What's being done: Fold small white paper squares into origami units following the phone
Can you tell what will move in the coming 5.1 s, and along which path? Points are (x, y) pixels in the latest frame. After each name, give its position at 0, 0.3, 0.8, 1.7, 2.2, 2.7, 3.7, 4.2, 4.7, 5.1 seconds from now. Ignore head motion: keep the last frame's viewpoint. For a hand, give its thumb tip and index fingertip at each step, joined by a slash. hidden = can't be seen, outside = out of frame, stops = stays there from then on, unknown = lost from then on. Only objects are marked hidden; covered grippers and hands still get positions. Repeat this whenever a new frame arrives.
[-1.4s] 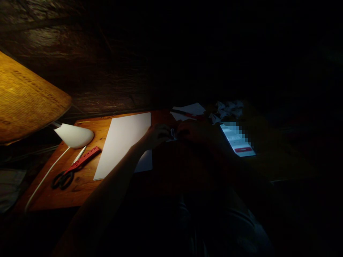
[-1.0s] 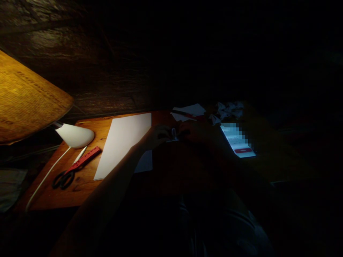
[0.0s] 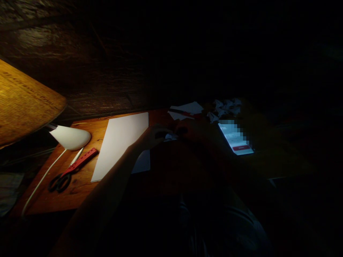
left hand: (164, 138)/(173, 133) (163, 138)/(172, 135) (169, 139)/(173, 136) (167, 141)/(172, 140) (167, 141)/(172, 138) (169, 139)/(172, 139) (166, 139)/(173, 138) (168, 139)/(172, 137) (167, 139)/(174, 138) (167, 139)/(173, 135)
right hand: (180, 135)/(174, 135) (180, 135)/(174, 135) (180, 136)/(174, 135) (180, 136)/(175, 135) (179, 137)/(174, 135) (179, 136)/(174, 135) (184, 143)/(176, 132) stops

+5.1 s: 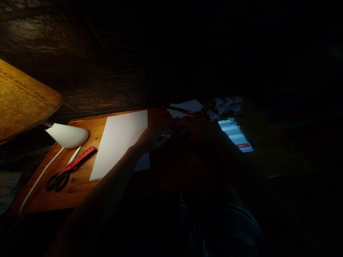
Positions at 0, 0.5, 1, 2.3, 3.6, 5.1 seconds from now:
right hand: (184, 139)/(176, 130) (177, 133)/(175, 133) (176, 137)/(173, 135) (176, 138)/(173, 140) (176, 138)/(172, 140) (176, 135)/(174, 133)

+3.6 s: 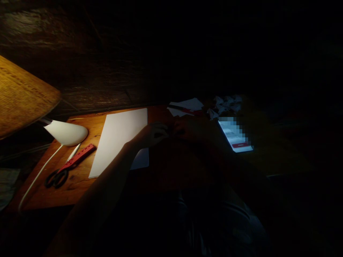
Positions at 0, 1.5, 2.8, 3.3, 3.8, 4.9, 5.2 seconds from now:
small folded white paper: hidden (168, 133) (170, 126) (172, 127) (170, 125) (171, 129) (171, 130)
left hand: (165, 136)/(168, 137) (170, 132)/(171, 133) (170, 129)/(165, 127) (169, 126)/(165, 123) (170, 127)/(164, 130) (172, 129)/(166, 131) (173, 131)/(169, 131)
right hand: (175, 136)/(171, 138) (175, 134)/(173, 132) (171, 131)/(170, 121) (172, 130)/(173, 129) (170, 128)/(173, 128) (171, 131)/(171, 132) (172, 131)/(172, 132)

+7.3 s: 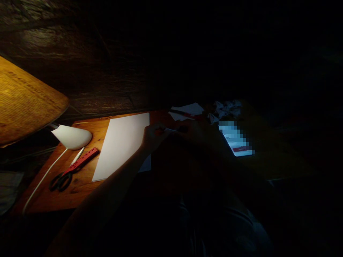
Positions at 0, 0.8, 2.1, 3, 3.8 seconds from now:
right hand: (173, 133)/(174, 133) (173, 129)/(175, 132) (172, 131)/(172, 132) (174, 125)/(175, 128) (171, 130)/(173, 134)

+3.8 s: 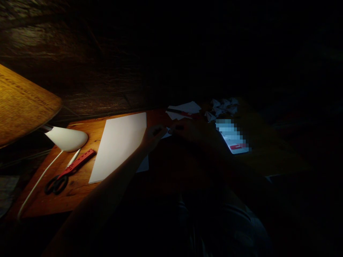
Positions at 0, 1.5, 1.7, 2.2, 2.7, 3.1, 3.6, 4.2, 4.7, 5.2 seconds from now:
small folded white paper: (167, 132) (170, 134) (170, 133) (166, 131) (169, 130) (172, 130) (171, 128) (168, 126) (169, 128) (168, 124)
left hand: (169, 129)/(165, 134) (172, 135)/(165, 137) (170, 133)/(167, 134) (166, 133)/(163, 133) (168, 131)/(165, 132) (167, 131)/(162, 133) (164, 130)/(158, 132) (167, 131)/(165, 133) (168, 135)/(162, 138) (164, 129)/(161, 132)
right hand: (167, 130)/(170, 134) (169, 136)/(175, 139) (170, 136)/(175, 138) (170, 131)/(172, 132) (170, 135)/(172, 134) (171, 134)/(171, 134) (167, 134)/(170, 134) (168, 130)/(174, 132) (166, 134)/(172, 136) (170, 129)/(174, 131)

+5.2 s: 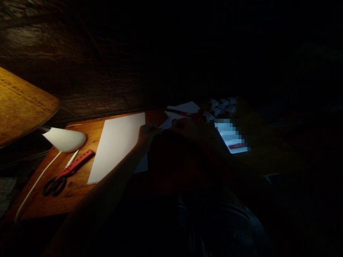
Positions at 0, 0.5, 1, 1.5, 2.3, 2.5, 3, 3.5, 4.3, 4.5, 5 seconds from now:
small folded white paper: (167, 124) (168, 126) (167, 129) (166, 132) (167, 132) (167, 132) (167, 130) (167, 126) (164, 129) (164, 128) (165, 125)
left hand: (163, 129)/(160, 132) (165, 131)/(161, 133) (168, 131)/(165, 131) (167, 132)/(165, 133) (169, 133)/(163, 135) (170, 134)/(163, 136) (168, 133)/(160, 137) (168, 131)/(164, 128) stops
right hand: (168, 129)/(173, 131) (171, 129)/(175, 130) (170, 133)/(168, 132) (168, 134)/(169, 133) (169, 133)/(170, 133) (168, 135)/(169, 134) (164, 135)/(167, 134) (168, 129)/(171, 129) (165, 133)/(166, 133) (164, 131)/(168, 133) (167, 128)/(169, 131)

